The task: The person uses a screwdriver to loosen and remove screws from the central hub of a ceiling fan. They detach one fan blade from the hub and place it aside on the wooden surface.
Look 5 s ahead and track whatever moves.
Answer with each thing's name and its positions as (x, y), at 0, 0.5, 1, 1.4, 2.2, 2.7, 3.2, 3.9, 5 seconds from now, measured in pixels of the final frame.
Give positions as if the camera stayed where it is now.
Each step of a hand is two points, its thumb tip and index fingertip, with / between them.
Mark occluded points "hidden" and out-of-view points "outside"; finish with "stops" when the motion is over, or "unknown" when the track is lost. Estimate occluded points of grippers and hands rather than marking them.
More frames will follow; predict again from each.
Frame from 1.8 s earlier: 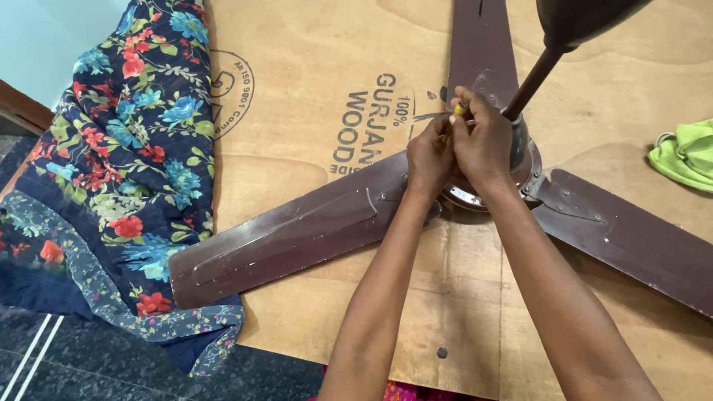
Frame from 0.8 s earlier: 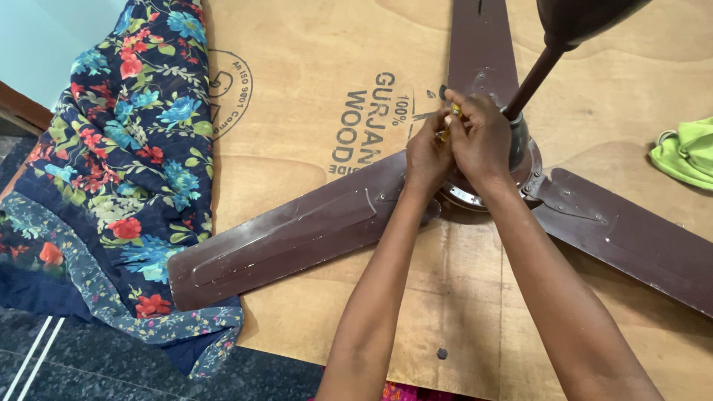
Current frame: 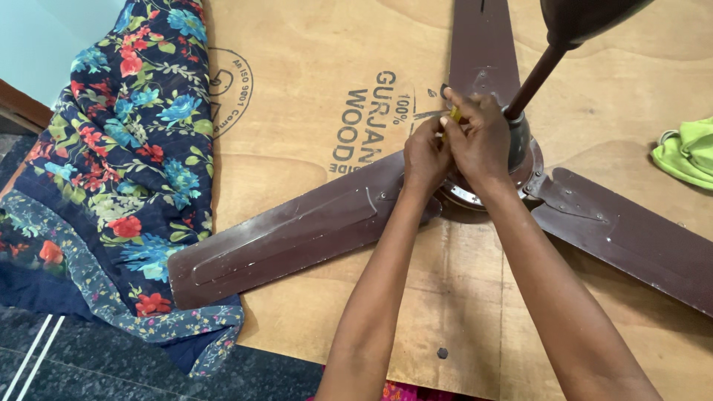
yellow-handled screwdriver: (450, 125) (449, 125) (448, 128) (453, 122) (450, 126) (450, 126) (453, 122) (450, 143) (449, 181)
left hand: (452, 126)/(449, 115) (452, 129)/(445, 117) (452, 131)/(444, 127) (452, 132)/(448, 122) (453, 137)/(447, 125) (451, 138)/(444, 129) (455, 135)/(450, 118) (440, 160)/(439, 157) (432, 165)/(434, 152)
right hand: (447, 120)/(447, 93) (447, 120)/(447, 93) (444, 120)/(444, 96) (449, 123)/(453, 93) (448, 117)/(448, 90) (459, 119)/(450, 93) (457, 116)/(456, 87) (446, 137)/(442, 113) (445, 151)/(437, 133)

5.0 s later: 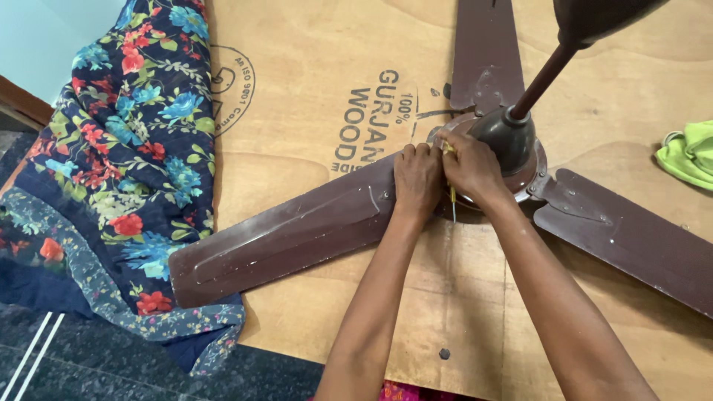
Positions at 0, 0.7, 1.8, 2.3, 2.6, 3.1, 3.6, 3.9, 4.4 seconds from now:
yellow-handled screwdriver: (451, 182) (444, 181) (459, 140) (467, 156) (470, 160) (470, 162) (477, 163) (481, 165) (473, 171)
left hand: (434, 165)/(436, 152) (433, 163)/(429, 159) (454, 185)/(443, 152) (456, 198)/(451, 163) (458, 208)/(454, 165) (449, 190)/(448, 159) (444, 179)/(444, 148) (450, 203)/(445, 163) (350, 205)/(349, 168)
right hand: (447, 151)/(440, 132) (443, 151)/(438, 137) (455, 136)/(455, 111) (463, 152)/(469, 133) (466, 159)/(473, 141) (468, 163)/(473, 147) (477, 166)/(480, 151) (482, 168)/(483, 153) (475, 173)/(477, 156)

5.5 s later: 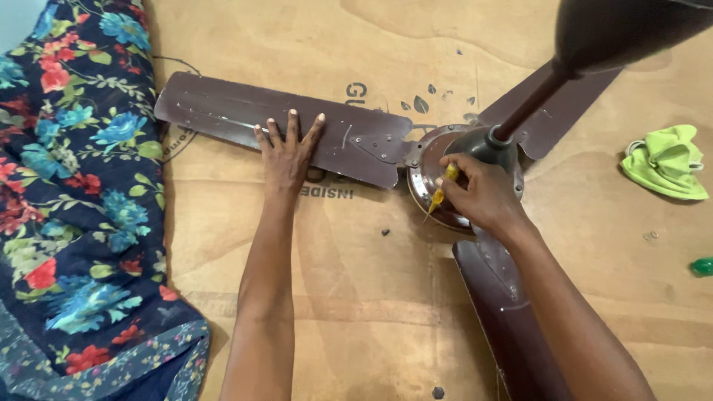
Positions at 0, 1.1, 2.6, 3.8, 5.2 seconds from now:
yellow-handled screwdriver: (443, 187) hidden (486, 312) (466, 301) (452, 233)
brown three-blade ceiling fan: (467, 174) (479, 175) (486, 173) (489, 176) (489, 192)
left hand: (305, 145)/(320, 115) (314, 141)/(321, 101) (435, 152)/(396, 135) (437, 155)/(405, 126) (461, 191)/(445, 126)
right hand: (441, 181)/(448, 165) (566, 337)/(581, 358) (454, 269)/(453, 253) (423, 273)/(424, 262) (446, 239)/(452, 228)

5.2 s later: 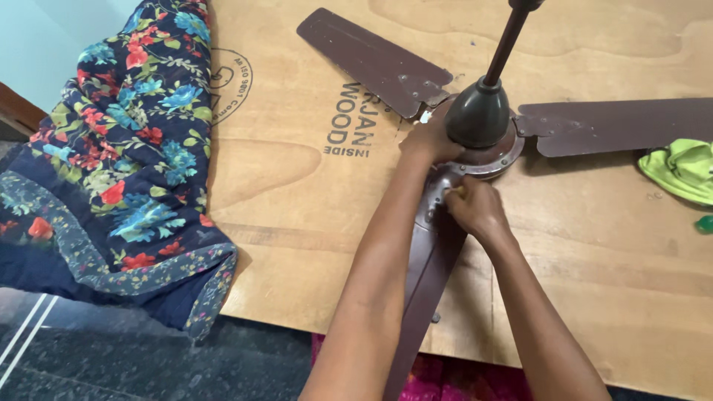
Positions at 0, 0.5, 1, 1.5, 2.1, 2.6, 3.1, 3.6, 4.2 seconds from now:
yellow-handled screwdriver: (457, 193) (455, 193) (446, 192) (452, 187) hidden hidden (486, 182) (486, 157) (468, 135)
brown three-blade ceiling fan: (475, 130) (477, 131) (482, 139) (474, 138) (478, 141) (477, 143) (473, 145) (462, 145) (462, 145)
left hand: (462, 153)/(451, 103) (440, 109)/(438, 82) (445, 120)/(468, 106) (445, 118)/(459, 111) (482, 110)/(474, 98) (478, 108)/(474, 95) (437, 125)/(433, 123) (441, 132)/(436, 128) (435, 133)/(439, 117)
right hand: (450, 196)/(457, 190) (447, 192)/(463, 175) (445, 191)/(453, 178) (448, 186)/(454, 179) (441, 190)/(447, 184) (444, 192)/(450, 183) (468, 171)/(476, 165) (497, 134)/(503, 142) (458, 133)/(492, 110)

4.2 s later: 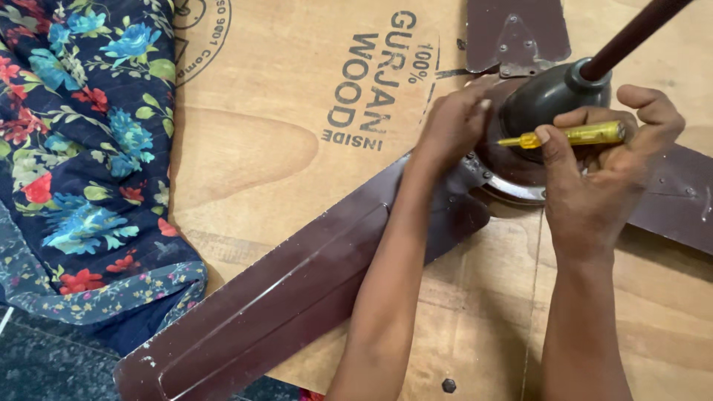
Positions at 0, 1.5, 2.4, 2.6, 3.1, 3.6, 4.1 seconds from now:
yellow-handled screwdriver: (557, 137) (514, 137) (509, 134) (511, 130) (516, 125) (512, 126) (509, 128)
left hand: (486, 102)/(496, 77) (450, 139)/(467, 113) (460, 139)/(479, 104) (487, 103)/(499, 86) (545, 126)/(550, 83) (528, 133)/(543, 74) (532, 129)/(544, 74)
right hand: (538, 129)/(613, 102) (496, 130)/(531, 109) (491, 134)/(532, 98) (495, 130)/(542, 87) (527, 120)/(548, 114) (512, 123)/(539, 116) (511, 126)/(537, 113)

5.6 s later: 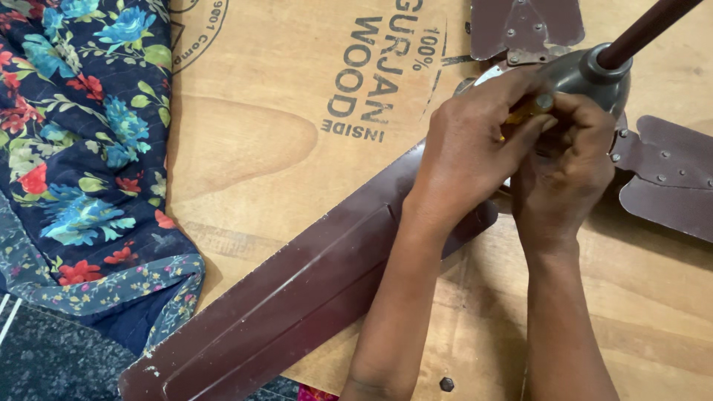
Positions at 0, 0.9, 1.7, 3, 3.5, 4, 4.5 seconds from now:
yellow-handled screwdriver: (519, 116) (523, 121) (525, 117) (531, 110) stops
right hand: (524, 115)/(555, 106) (532, 113)/(562, 111) (535, 114)/(558, 101) (537, 116)/(555, 88) (539, 116)/(567, 95) (538, 114)/(562, 98) (535, 113)/(558, 99)

